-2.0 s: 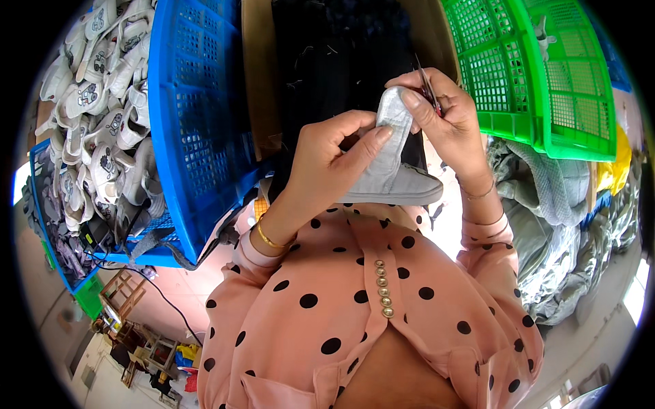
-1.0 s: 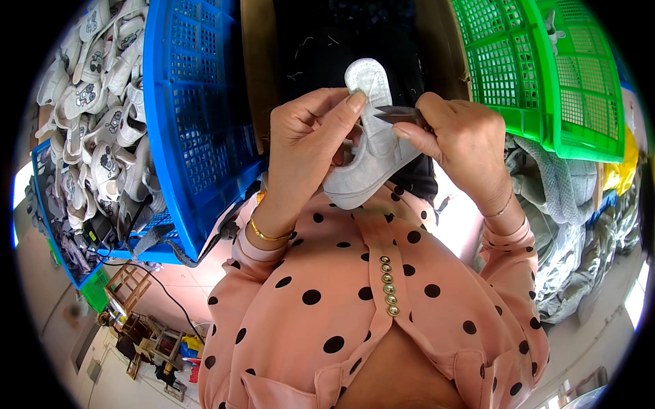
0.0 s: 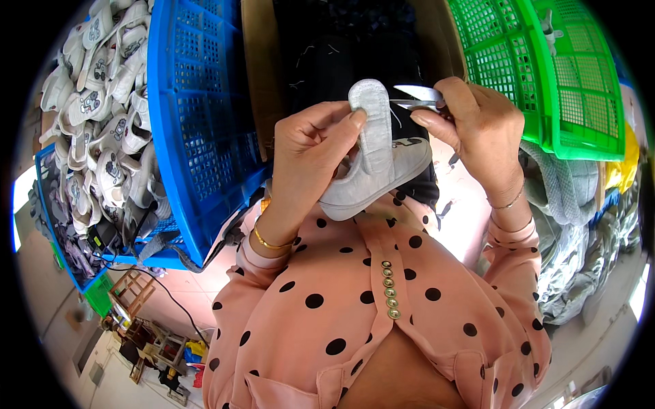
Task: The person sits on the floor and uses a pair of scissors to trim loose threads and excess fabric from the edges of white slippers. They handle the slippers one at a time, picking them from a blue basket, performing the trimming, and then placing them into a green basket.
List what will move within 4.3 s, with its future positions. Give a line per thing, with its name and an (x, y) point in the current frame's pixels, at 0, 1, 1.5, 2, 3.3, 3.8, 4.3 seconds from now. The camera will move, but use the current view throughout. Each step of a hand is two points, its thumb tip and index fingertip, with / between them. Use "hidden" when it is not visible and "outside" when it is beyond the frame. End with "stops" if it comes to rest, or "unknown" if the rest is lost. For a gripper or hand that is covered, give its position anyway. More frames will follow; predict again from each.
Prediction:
white slipper with cartoon print and strap: (377, 166) (375, 174) (373, 175) (368, 158) (359, 116) (372, 116) (389, 154)
small thread-snip scissors: (424, 98) (433, 73) (427, 62) (404, 107) (449, 75) (434, 91) (421, 136)
left hand: (361, 117)/(368, 111) (363, 126)/(370, 110) (368, 129)/(374, 123) (358, 115)/(363, 105) (343, 110)/(336, 110) (371, 170)/(380, 154) (377, 175)/(393, 164)
right hand: (415, 118)/(443, 94) (420, 105)/(443, 96) (415, 75)/(426, 63) (380, 130)/(375, 130) (432, 69)/(430, 57) (411, 105)/(399, 106) (400, 144)/(406, 140)

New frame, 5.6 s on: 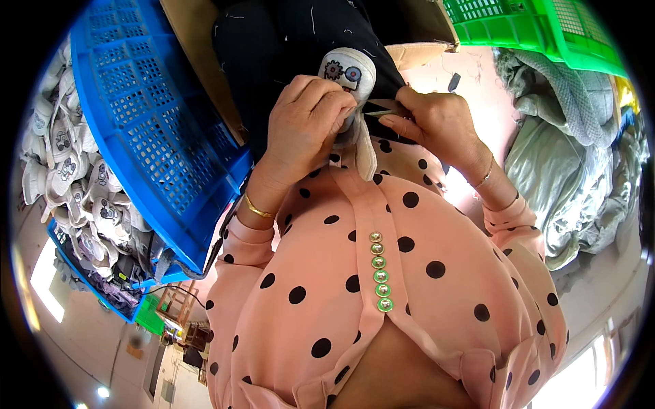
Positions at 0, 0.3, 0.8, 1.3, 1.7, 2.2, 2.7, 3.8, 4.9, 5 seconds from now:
white slipper with cartoon print and strap: (350, 90) (350, 88) (347, 84) (339, 102) (355, 130) (348, 139) (346, 152) (349, 150) (342, 146) (344, 144)
small thread-snip scissors: (389, 108) (379, 109) (370, 108) (370, 49) (407, 83) (365, 108) (370, 99) (360, 125) (359, 97) (355, 94)
left hand: (348, 107)/(350, 102) (346, 105)/(346, 101) (343, 100)/(341, 98) (305, 117)/(295, 96) (320, 133)/(330, 124) (329, 129)/(337, 119) (328, 142)/(337, 133) (323, 139)/(335, 129) (320, 135)/(328, 118) (320, 137)/(322, 116)
right hand: (383, 123)/(411, 114) (377, 120)/(404, 116) (368, 116)/(401, 110) (352, 67)/(363, 51) (385, 95)/(377, 77) (357, 132)/(366, 101) (349, 129)/(347, 125) (364, 140)/(391, 115) (345, 118)/(352, 113) (342, 113)/(352, 109)

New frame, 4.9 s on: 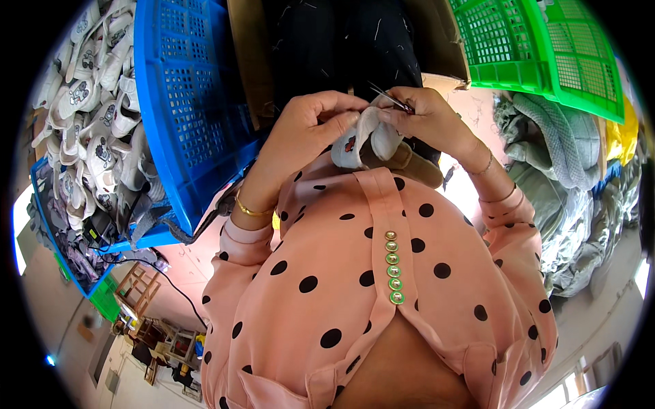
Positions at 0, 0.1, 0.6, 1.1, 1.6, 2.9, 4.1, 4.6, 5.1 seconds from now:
white slipper with cartoon print and strap: (370, 136) (371, 136) (363, 131) (373, 120) (375, 102) (379, 81) (348, 17) (354, 26) (356, 67)
small thread-snip scissors: (393, 99) (389, 97) (374, 104) (414, 60) (411, 52) (428, 36) (431, 36) (434, 33) (395, 54)
left hand: (357, 119)/(364, 108) (356, 121)/(359, 106) (349, 119)/(355, 112) (340, 106)/(348, 96) (341, 67)/(352, 56) (346, 59)/(357, 46) (345, 66)/(345, 61) (306, 40)/(298, 11) (330, 40)/(353, 3)
right hand: (379, 112)/(381, 113) (376, 109)/(382, 110) (372, 104)/(379, 94) (395, 68)/(400, 60) (389, 65)/(402, 72) (389, 47)/(395, 38) (392, 48)/(381, 53) (393, 45)/(392, 48) (387, 70)/(391, 42)

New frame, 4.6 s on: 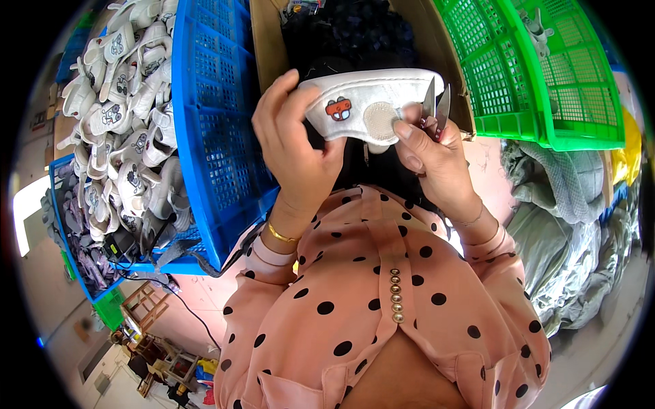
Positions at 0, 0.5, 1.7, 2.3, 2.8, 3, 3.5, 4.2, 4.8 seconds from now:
white slipper with cartoon print and strap: (368, 106) (370, 136) (392, 174) (396, 173) (397, 173) (393, 171) (394, 168) (388, 177) (377, 181)
small thread-snip scissors: (435, 110) (403, 125) (439, 176) (423, 186) (418, 187) (422, 176) (409, 124) (411, 137) (403, 134)
left hand: (328, 115)/(323, 92) (348, 110)/(368, 75) (387, 210)/(402, 196) (392, 212)/(405, 196) (393, 211)/(408, 194) (386, 213)/(404, 197) (376, 193)/(392, 183) (380, 166)/(389, 150) (373, 168)/(376, 159)
right hand: (400, 124)/(400, 125) (397, 139)/(400, 114) (424, 187)/(447, 173) (424, 193)/(445, 194) (433, 203)/(440, 201) (425, 188)/(442, 184) (411, 138)/(415, 127) (412, 151)/(422, 150) (405, 147)/(414, 150)

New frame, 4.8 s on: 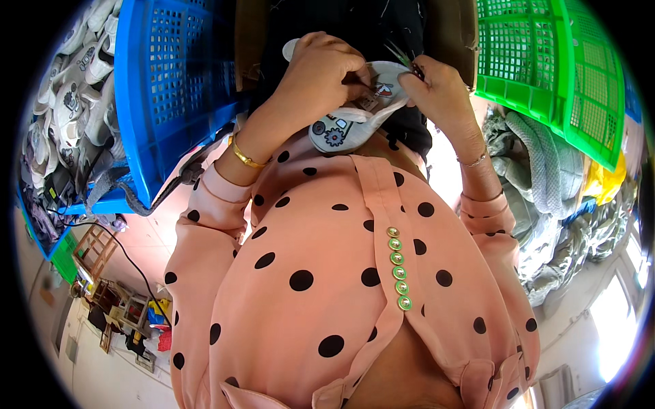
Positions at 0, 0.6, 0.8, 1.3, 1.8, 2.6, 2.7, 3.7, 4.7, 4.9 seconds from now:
white slipper with cartoon print and strap: (362, 107) (370, 113) (369, 113) (367, 111) (379, 101) (368, 111) (368, 111) (369, 111) (368, 121) (370, 120)
small thread-snip scissors: (407, 61) (414, 59) (414, 58) (407, 60) (402, 63) (396, 59) (397, 59) (395, 57) (394, 77) (396, 76)
left hand: (361, 90)/(368, 81) (377, 97)/(384, 83) (372, 97)/(381, 85) (355, 93)/(367, 77) (373, 98)/(380, 78) (361, 95)/(367, 84) (361, 95)/(367, 85) (360, 87)/(367, 73) (374, 90)/(371, 86) (375, 92)/(371, 88)
right hand: (406, 76)/(414, 83) (408, 72)/(412, 79) (407, 73)/(412, 81) (405, 75)/(412, 79) (400, 79)/(408, 78) (398, 77)/(408, 77) (398, 77)/(408, 77) (396, 73)/(412, 77) (427, 85)/(428, 86) (429, 90)/(429, 90)

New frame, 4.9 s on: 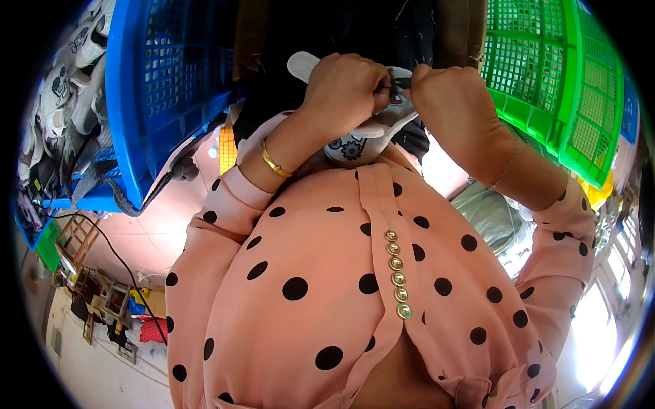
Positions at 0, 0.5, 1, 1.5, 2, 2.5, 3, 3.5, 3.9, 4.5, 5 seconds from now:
white slipper with cartoon print and strap: (372, 125) (376, 128) (376, 128) (373, 115) (384, 106) (384, 107) (389, 100) (426, 67) (462, 31) hidden hidden
small thread-snip scissors: (402, 82) (402, 84) (399, 84) (426, 91) (438, 90) (440, 98) (445, 94) (481, 66) (538, 44) (607, 113) (490, 44)
left hand: (381, 96)/(377, 92) (385, 98)/(381, 93) (384, 97)/(380, 92) (359, 81)/(361, 64) (337, 88)/(356, 62) (294, 14)/(288, 14) (314, 29)/(326, 16) (360, 35)/(360, 29) outside (58, 89)/(66, 70) (131, 4)/(124, 12)
right hand: (434, 99)/(434, 99) (434, 105)/(430, 103) (433, 103)/(430, 101) (411, 109)/(438, 99) (424, 103)/(429, 92) (427, 105)/(430, 94) (437, 103)/(440, 91) (475, 71)/(475, 60) (520, 47)/(521, 45) (617, 108)/(606, 87) (497, 39)/(473, 44)

